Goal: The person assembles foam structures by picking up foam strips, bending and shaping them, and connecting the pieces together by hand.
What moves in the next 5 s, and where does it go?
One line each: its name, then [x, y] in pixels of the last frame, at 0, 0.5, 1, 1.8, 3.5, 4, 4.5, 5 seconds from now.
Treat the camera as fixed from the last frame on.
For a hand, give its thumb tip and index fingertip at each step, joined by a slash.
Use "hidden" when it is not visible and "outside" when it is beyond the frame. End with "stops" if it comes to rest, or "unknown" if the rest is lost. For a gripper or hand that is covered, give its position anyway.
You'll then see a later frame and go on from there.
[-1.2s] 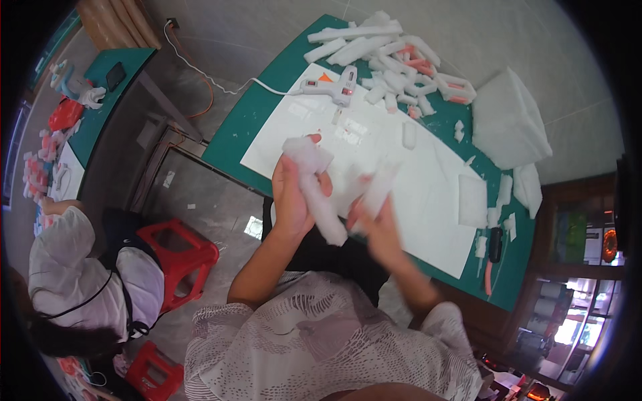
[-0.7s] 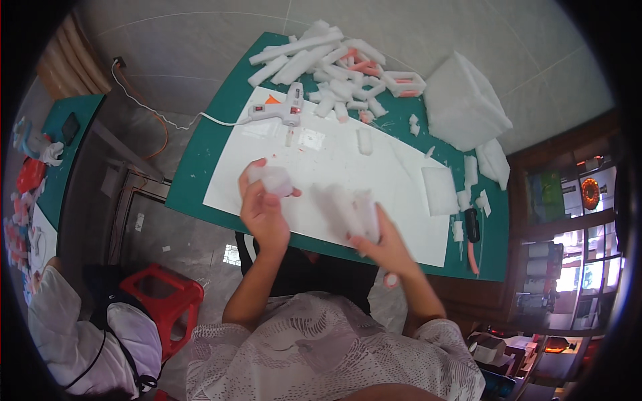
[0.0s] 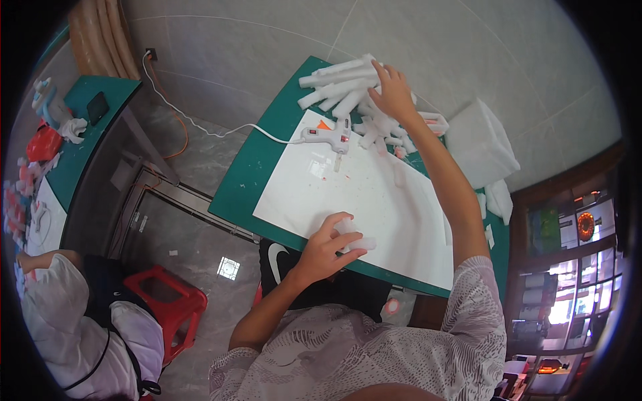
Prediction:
white foam strip with block end: [350, 236] [341, 221] [392, 100] hidden hidden hidden hidden hidden
long white foam strip: [432, 119] [432, 119] [432, 119] [431, 108] [434, 256] [388, 305] [376, 286] [392, 219]
left hand: [359, 252]/[359, 237] [351, 235]/[352, 220] [385, 121]/[396, 109] [418, 104]/[421, 97] [411, 306]/[388, 294] [433, 280]/[431, 276] [397, 230]/[395, 234] [393, 224]/[395, 218]
right hand: [373, 91]/[375, 65] [436, 192]/[439, 180] [423, 207]/[425, 196] [417, 202]/[422, 185] [467, 237]/[472, 243] [434, 274]/[448, 264] [507, 279]/[495, 268] [388, 272]/[396, 256]

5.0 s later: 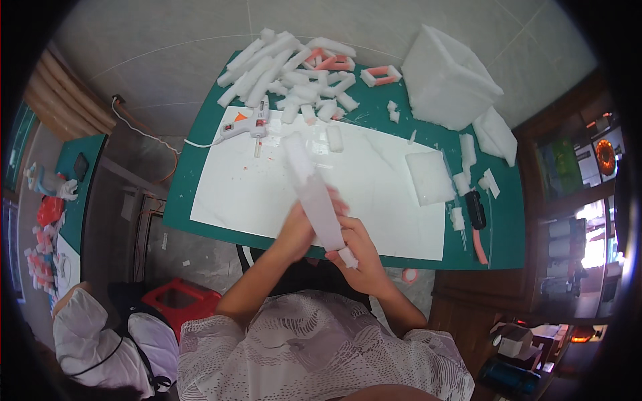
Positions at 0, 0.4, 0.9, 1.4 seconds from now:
long white foam strip: [314, 195] [265, 194] [156, 244] [202, 266]
long white foam strip: hidden [341, 261] [381, 153] [262, 59]
left hand: [320, 200]/[328, 192] [293, 211]/[294, 211] [182, 238]/[184, 237] [226, 265]/[226, 258]
right hand: [324, 255]/[327, 237] [314, 262]/[307, 250] [383, 194]/[383, 184] [276, 100]/[281, 98]

